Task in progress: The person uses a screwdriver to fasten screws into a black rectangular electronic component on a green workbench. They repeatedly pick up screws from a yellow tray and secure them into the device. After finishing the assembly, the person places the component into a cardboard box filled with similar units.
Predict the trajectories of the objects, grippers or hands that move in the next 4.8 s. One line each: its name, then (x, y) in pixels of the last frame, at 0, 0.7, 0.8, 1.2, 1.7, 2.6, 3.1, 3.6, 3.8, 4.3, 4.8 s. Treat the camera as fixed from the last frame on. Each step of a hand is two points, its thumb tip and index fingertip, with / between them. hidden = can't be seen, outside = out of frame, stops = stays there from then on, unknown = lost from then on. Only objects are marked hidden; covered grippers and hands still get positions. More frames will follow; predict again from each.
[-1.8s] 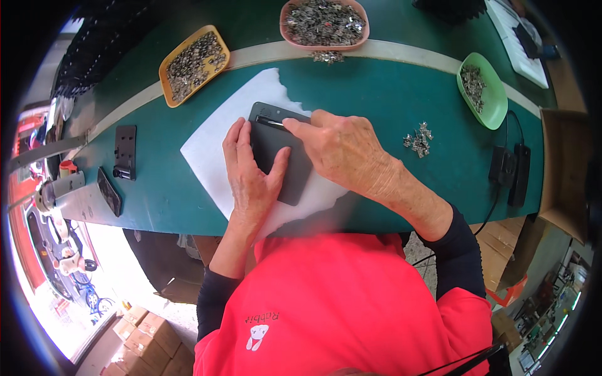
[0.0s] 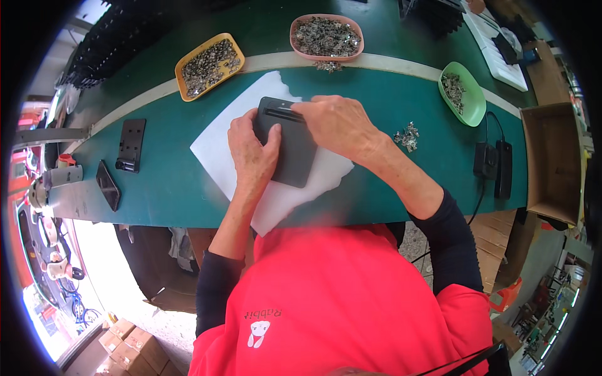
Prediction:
black plastic plate: (287, 143) (280, 146) (276, 145) (253, 132) (250, 147) (248, 147) stops
yellow-handled screwdriver: (293, 112) (317, 113) (318, 113) (322, 114) (321, 132) (292, 156) (290, 156) (301, 153) (299, 153) (299, 156) (320, 115)
white foam sheet: (270, 153) (270, 153) (267, 154) (248, 147) stops
left hand: (275, 127)/(256, 110) (259, 111)/(255, 115) (254, 109)/(251, 112) (231, 98)/(224, 96) (279, 172)/(280, 161) (280, 165)/(272, 151) (277, 162)/(271, 149) (281, 161)/(274, 151) (279, 161)/(274, 152) (281, 162)/(274, 155) (282, 161)/(266, 143)
right hand: (309, 119)/(304, 113) (323, 119)/(315, 117) (324, 119)/(316, 117) (327, 119)/(322, 118) (327, 137)/(323, 137) (296, 156)/(312, 157) (298, 160)/(306, 161) (316, 157)/(304, 147) (316, 160)/(303, 147) (317, 161)/(305, 150) (311, 127)/(309, 123)

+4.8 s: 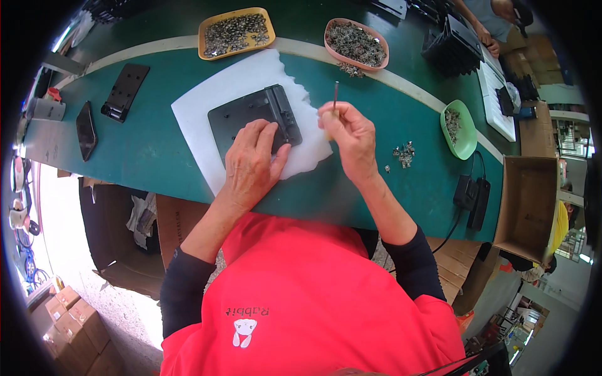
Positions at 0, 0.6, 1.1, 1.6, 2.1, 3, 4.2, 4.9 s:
black plastic plate: (252, 118) (253, 126) (252, 127) (254, 126) (253, 129) (242, 127) (314, 57) hidden
yellow-handled screwdriver: (334, 111) (340, 120) (305, 126) (319, 72) (280, 66) (258, 83) (377, 77) hidden
left hand: (282, 146)/(273, 123) (281, 161)/(286, 145) (284, 159)/(287, 147) (284, 151)/(288, 126) (284, 150)/(288, 128) (283, 148)/(287, 127) (272, 158)/(268, 137) (283, 157)/(285, 139)
right hand: (322, 120)/(321, 115) (319, 130)/(321, 122) (292, 125)/(290, 109) (298, 81)/(300, 81) (269, 79)/(277, 84) (260, 91)/(273, 89) (366, 75)/(366, 82) outside

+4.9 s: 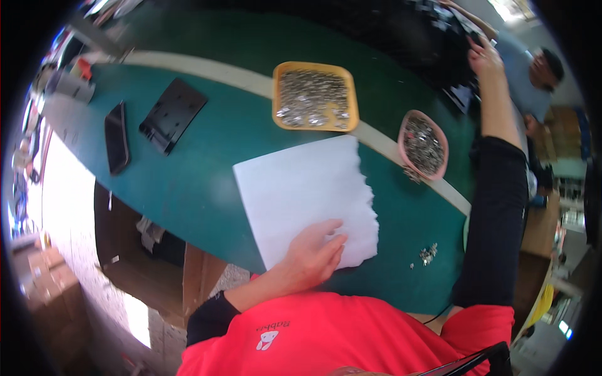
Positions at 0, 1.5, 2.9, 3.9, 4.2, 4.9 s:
black plastic plate: (173, 115) (173, 115) (329, 154) (352, 225) (355, 246) (360, 250)
yellow-handled screwdriver: hidden (341, 256) (440, 250) (416, 239) (408, 233) (387, 226)
white foam sheet: (309, 202) (343, 225) stops
left hand: (337, 247)/(347, 237) (189, 128)/(182, 109) (310, 174)/(323, 155) (354, 212)/(347, 189) (341, 241)/(340, 219) (359, 248)/(363, 219)
right hand: (484, 37)/(482, 38) (330, 262)/(335, 237) (435, 248)/(437, 245) (401, 240)/(401, 236) (392, 232)/(393, 227) (386, 223)/(387, 220)

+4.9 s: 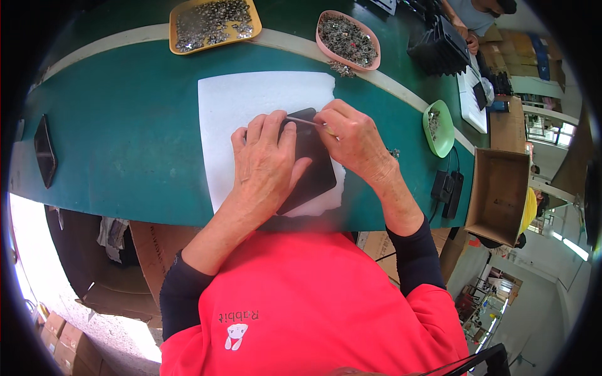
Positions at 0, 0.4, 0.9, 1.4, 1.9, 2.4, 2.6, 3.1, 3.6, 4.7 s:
yellow-handled screwdriver: (325, 128) (332, 117) (334, 109) (336, 119) (317, 128) (316, 130) (317, 126) (321, 130) (303, 136) (309, 134)
white foam sheet: (271, 144) (271, 144) (271, 144) (271, 144) (271, 144) (271, 144) (271, 144) (268, 148) (260, 163) (263, 160)
left hand: (300, 163)/(291, 125) (301, 162)/(291, 130) (301, 163)/(291, 131) (305, 159)/(309, 120) (301, 160)/(302, 118) (301, 159)/(302, 120) (305, 155)/(304, 117) (306, 159)/(300, 119) (297, 171)/(288, 132) (301, 172)/(293, 131)
right hand: (322, 126)/(322, 121) (319, 124)/(322, 116) (316, 119)/(324, 118) (338, 132)/(331, 120) (329, 156)/(325, 126) (326, 163)/(321, 132) (329, 150)/(327, 140) (337, 145)/(329, 130) (331, 160)/(312, 132) (339, 159)/(317, 133)

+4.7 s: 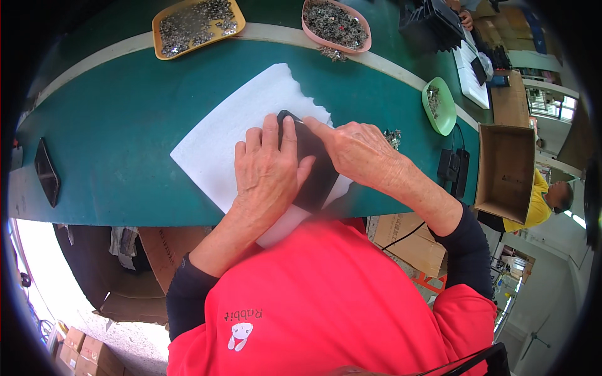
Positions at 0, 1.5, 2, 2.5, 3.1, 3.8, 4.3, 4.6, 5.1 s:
black plastic plate: (304, 162) (307, 161) (306, 162) (306, 162) (304, 174) (306, 164) (305, 162) (284, 139) (280, 135)
yellow-handled screwdriver: (305, 123) (311, 128) (308, 129) (308, 126) (297, 128) (305, 126) (308, 124) (279, 123) (253, 123)
white foam sheet: (262, 155) (262, 155) (262, 155) (262, 155) (262, 155) (262, 155) (262, 155) (255, 146) (248, 148)
left hand: (301, 162)/(288, 121) (301, 168)/(288, 127) (300, 169)/(288, 129) (299, 170)/(289, 129) (293, 163)/(288, 126) (296, 165)/(288, 125) (297, 155)/(284, 122) (271, 154)/(252, 119) (267, 169)/(248, 137)
right hand: (338, 145)/(313, 121) (322, 137)/(311, 121) (333, 146)/(319, 125) (331, 150)/(314, 121) (319, 150)/(306, 118) (324, 153)/(320, 125) (324, 142)/(318, 124) (296, 145)/(286, 122) (278, 152)/(260, 122)

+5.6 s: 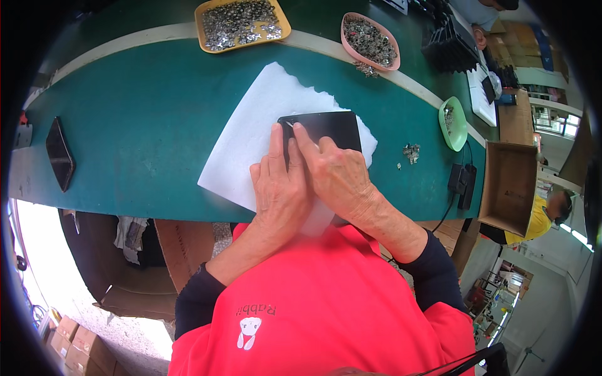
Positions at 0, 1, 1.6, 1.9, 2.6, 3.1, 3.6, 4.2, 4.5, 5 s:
black plastic plate: (318, 139) (314, 145) (316, 143) (317, 143) (312, 151) (318, 142) (301, 159) stops
yellow-handled screwdriver: (293, 127) (302, 123) (299, 122) (299, 123) hidden hidden (389, 95) (381, 95) (361, 105) (362, 99)
left hand: (297, 171)/(290, 137) (293, 160)/(288, 128) (292, 163)/(286, 131) (292, 163)/(287, 132) (298, 166)/(294, 135) (291, 156)/(286, 124) (284, 123)/(311, 115) (240, 37)/(243, 29) (239, 40)/(236, 39) (231, 34)/(227, 34)
right hand: (312, 159)/(301, 127) (326, 144)/(313, 124) (319, 153)/(305, 122) (317, 155)/(305, 123) (316, 142)/(319, 137) (338, 118)/(335, 113) (381, 96)/(378, 92) (373, 93)/(368, 89) (352, 102)/(349, 96) (351, 101)/(355, 97)

